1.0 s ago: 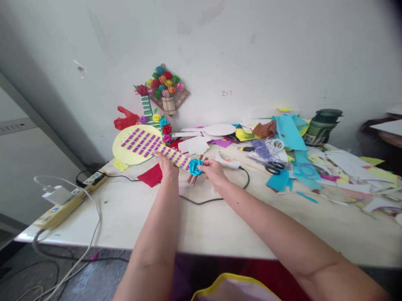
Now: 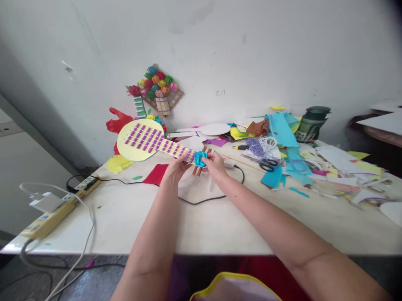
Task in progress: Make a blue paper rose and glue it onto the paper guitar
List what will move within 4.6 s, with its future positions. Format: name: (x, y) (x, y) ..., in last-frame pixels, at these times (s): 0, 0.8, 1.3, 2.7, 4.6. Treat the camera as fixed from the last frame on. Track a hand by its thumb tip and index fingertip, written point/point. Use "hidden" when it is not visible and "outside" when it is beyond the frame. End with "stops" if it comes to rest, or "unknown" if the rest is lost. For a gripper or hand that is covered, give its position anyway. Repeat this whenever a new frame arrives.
yellow paper guitar with purple stripes: (156, 143) (167, 155) stops
white hot glue gun: (227, 165) (227, 165) (227, 165) (217, 162) (220, 154)
left hand: (188, 154)/(188, 150) (198, 157)/(199, 156) (205, 161)/(201, 159) (200, 159)/(185, 156) (195, 159)/(191, 163)
right hand: (202, 158)/(205, 156) (205, 157)/(208, 156) (206, 160)/(208, 159) (222, 165)/(224, 159) (210, 156)/(211, 156)

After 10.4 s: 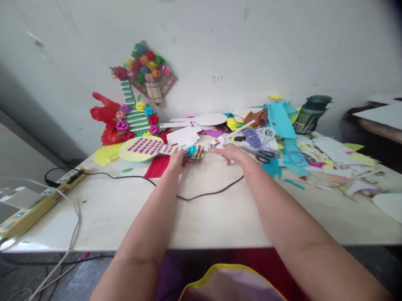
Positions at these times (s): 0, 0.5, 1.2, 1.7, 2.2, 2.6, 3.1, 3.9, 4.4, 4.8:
blue paper rose: (191, 150) (191, 151) (191, 151) (191, 149) (196, 150) (199, 150) stops
right hand: (211, 150)/(221, 155) (206, 151)/(215, 157) (207, 150)/(217, 154) (211, 147)/(217, 150) (217, 150)/(221, 148) (217, 151)/(220, 147) (216, 151)/(219, 145) (215, 151)/(219, 141) stops

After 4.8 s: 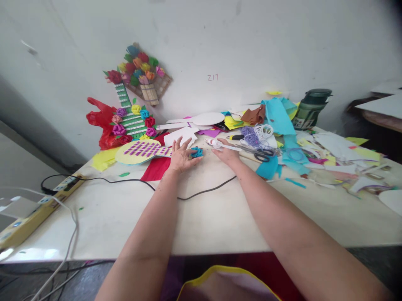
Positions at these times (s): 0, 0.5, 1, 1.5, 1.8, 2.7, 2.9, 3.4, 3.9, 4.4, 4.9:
blue paper rose: (197, 153) (197, 153) (197, 153) (197, 153) (197, 153) (197, 154) (197, 153) (196, 153) (197, 153) (196, 147) (194, 143)
white hot glue gun: (215, 144) (216, 144) (216, 144) (216, 144) (215, 144) (214, 143) (212, 144) (213, 147) (212, 149) stops

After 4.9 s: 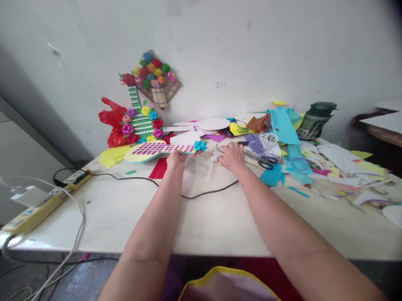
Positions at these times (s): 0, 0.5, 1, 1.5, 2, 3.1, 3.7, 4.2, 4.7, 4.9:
yellow paper guitar with purple stripes: (160, 149) (160, 147) (161, 144) (163, 141) (167, 138) (157, 140) (156, 138) (157, 137) (152, 146) (154, 146)
blue paper rose: (200, 146) (197, 137) (199, 136) (203, 142) (205, 146) (206, 149) (207, 151) (208, 151) (206, 145) (207, 145)
left hand: (182, 152)/(178, 148) (177, 146)/(173, 142) (181, 148)/(176, 144) (183, 149)/(180, 144) (184, 150)/(182, 145) (185, 152)/(180, 149) stops
right hand: (221, 155)/(221, 149) (215, 154)/(215, 152) (215, 144)/(211, 150) (218, 145)/(218, 139) (213, 146)/(213, 151) (211, 149)/(210, 151) (210, 152)/(212, 152) (212, 153)/(212, 153) (214, 149)/(213, 149) (214, 149)/(212, 149)

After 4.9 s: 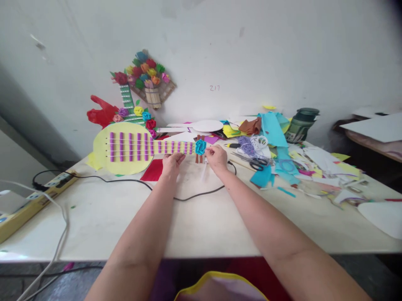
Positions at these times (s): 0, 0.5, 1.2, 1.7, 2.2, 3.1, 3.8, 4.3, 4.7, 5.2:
yellow paper guitar with purple stripes: (147, 147) (151, 147) stops

